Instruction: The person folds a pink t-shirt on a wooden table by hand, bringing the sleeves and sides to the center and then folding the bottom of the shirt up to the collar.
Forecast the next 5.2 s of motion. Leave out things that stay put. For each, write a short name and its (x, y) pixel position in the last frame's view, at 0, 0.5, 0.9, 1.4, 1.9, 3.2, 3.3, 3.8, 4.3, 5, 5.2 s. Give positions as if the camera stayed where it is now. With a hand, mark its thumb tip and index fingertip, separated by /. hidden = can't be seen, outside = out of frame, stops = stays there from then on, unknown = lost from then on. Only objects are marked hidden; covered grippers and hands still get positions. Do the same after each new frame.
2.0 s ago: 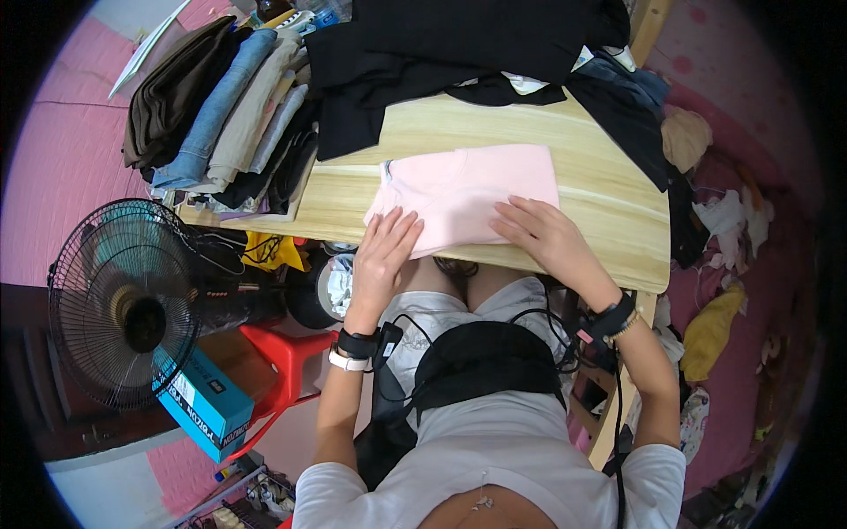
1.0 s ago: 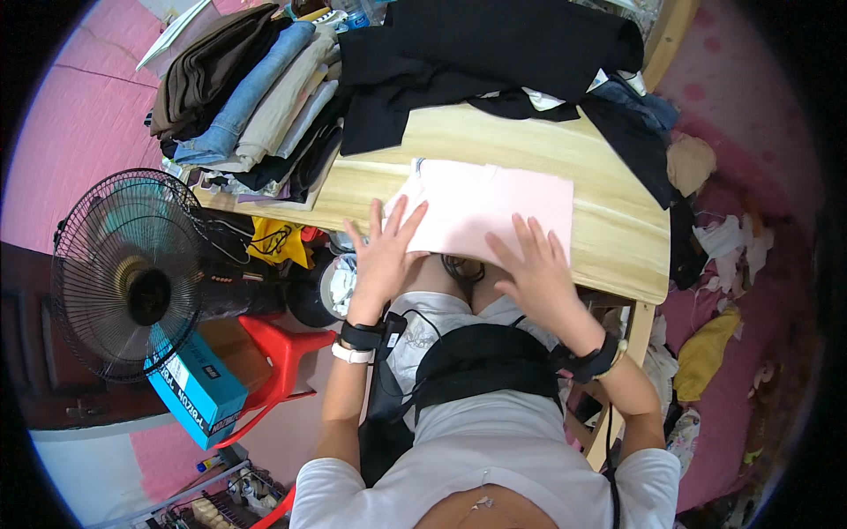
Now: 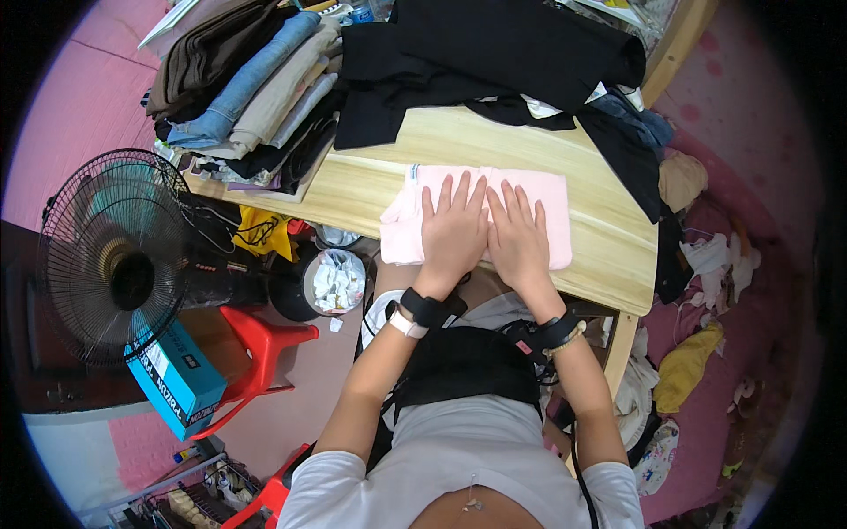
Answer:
left hand: (486, 212)/(482, 180) (458, 209)/(444, 173) (463, 197)/(459, 171) (479, 203)/(478, 170) unknown
right hand: (490, 222)/(493, 190) (510, 223)/(526, 191) (485, 199)/(506, 168) (484, 202)/(495, 171) (511, 193)/(523, 164) (489, 220)/(497, 191) (490, 220)/(497, 191) (522, 218)/(537, 190) (528, 217)/(542, 188) (478, 255)/(479, 218) (500, 247)/(494, 212)

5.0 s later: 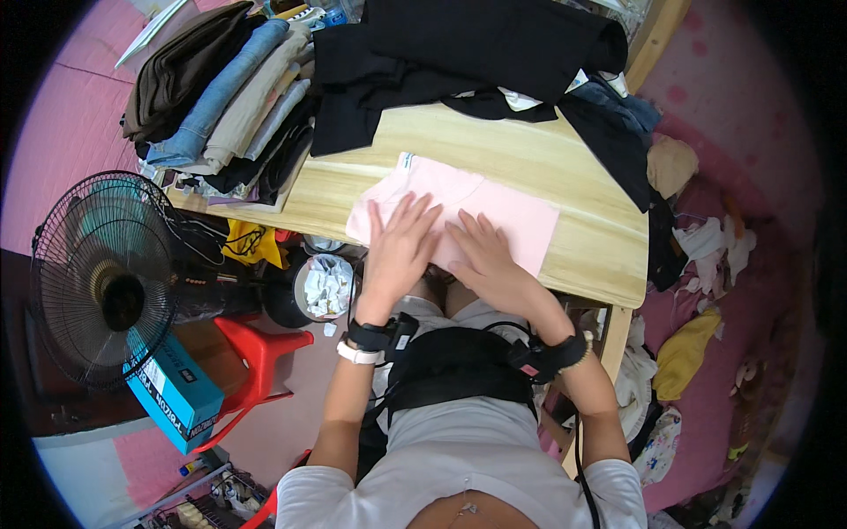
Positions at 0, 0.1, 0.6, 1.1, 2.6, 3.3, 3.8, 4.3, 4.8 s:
pink t-shirt: (455, 222) (453, 227) (444, 242) (430, 255) (471, 217) (469, 223) (463, 216) (474, 239) (473, 208)
left hand: (432, 234)/(436, 207) (401, 240)/(402, 220) (441, 269)/(445, 260) (391, 254)/(400, 236) (428, 194)/(431, 196) (460, 217)/(462, 180) (450, 220)/(448, 175) (434, 277)/(441, 231) (440, 186)/(426, 161)
right hand: (461, 258)/(460, 219) (482, 248)/(475, 212) (470, 218)/(475, 199) (465, 230)/(458, 221) (507, 202)/(514, 207) (477, 232)/(483, 195) (475, 245)/(485, 195) (509, 285)/(503, 246) (513, 193)/(527, 164)

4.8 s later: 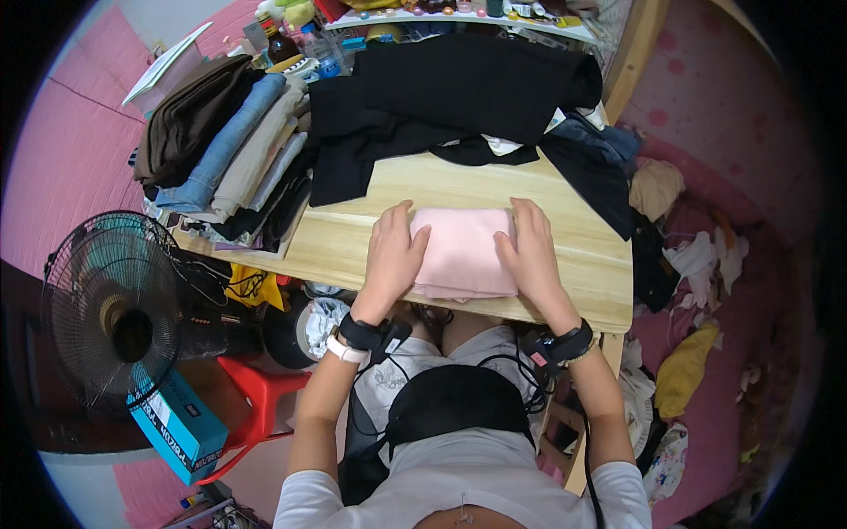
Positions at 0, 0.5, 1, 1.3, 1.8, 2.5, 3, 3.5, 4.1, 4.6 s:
left hand: (431, 234)/(417, 211) (447, 261)/(428, 218) (467, 240)/(458, 205) (454, 245)/(433, 208) (463, 277)/(445, 222) (437, 304)/(438, 278) (428, 293)/(433, 284) (426, 293)/(432, 276) (445, 263)/(449, 231) (450, 255)/(436, 210)
right hand: (498, 236)/(511, 208) (474, 254)/(486, 216) (468, 240)/(481, 202) (487, 249)/(505, 212) (470, 259)/(483, 217) (476, 300)/(476, 275) (478, 293)/(477, 287) (468, 297)/(469, 285) (467, 264)/(473, 238) (465, 256)/(486, 216)

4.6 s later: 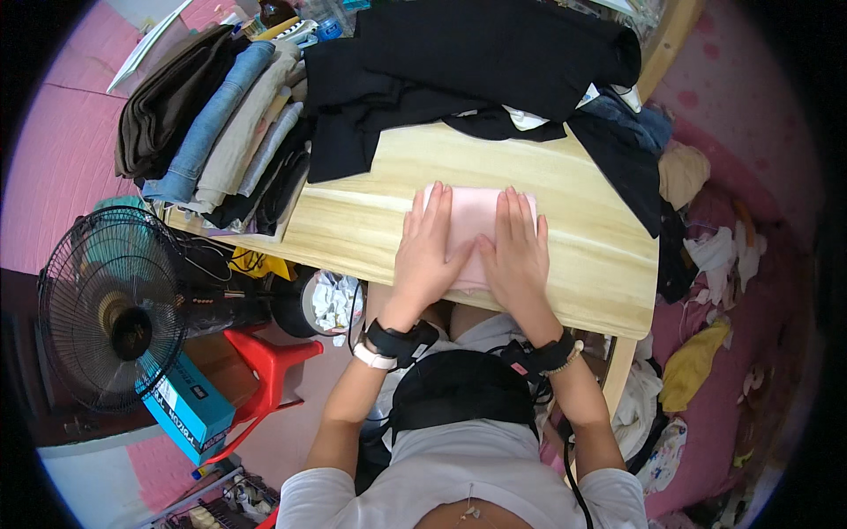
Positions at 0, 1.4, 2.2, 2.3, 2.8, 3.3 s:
pink t-shirt: (475, 237) (476, 237) (417, 297) (403, 303) (164, 150) (162, 96)
left hand: (463, 239)/(448, 189) (453, 237)/(432, 194) (391, 300)/(386, 285) (382, 306)/(382, 286) (98, 181)/(132, 141) (140, 101)/(91, 128)
right hand: (479, 240)/(505, 197) (509, 233)/(530, 189) (427, 296)/(412, 255) (415, 295)/(399, 254) (199, 68)/(212, 61) (198, 38)/(194, 22)

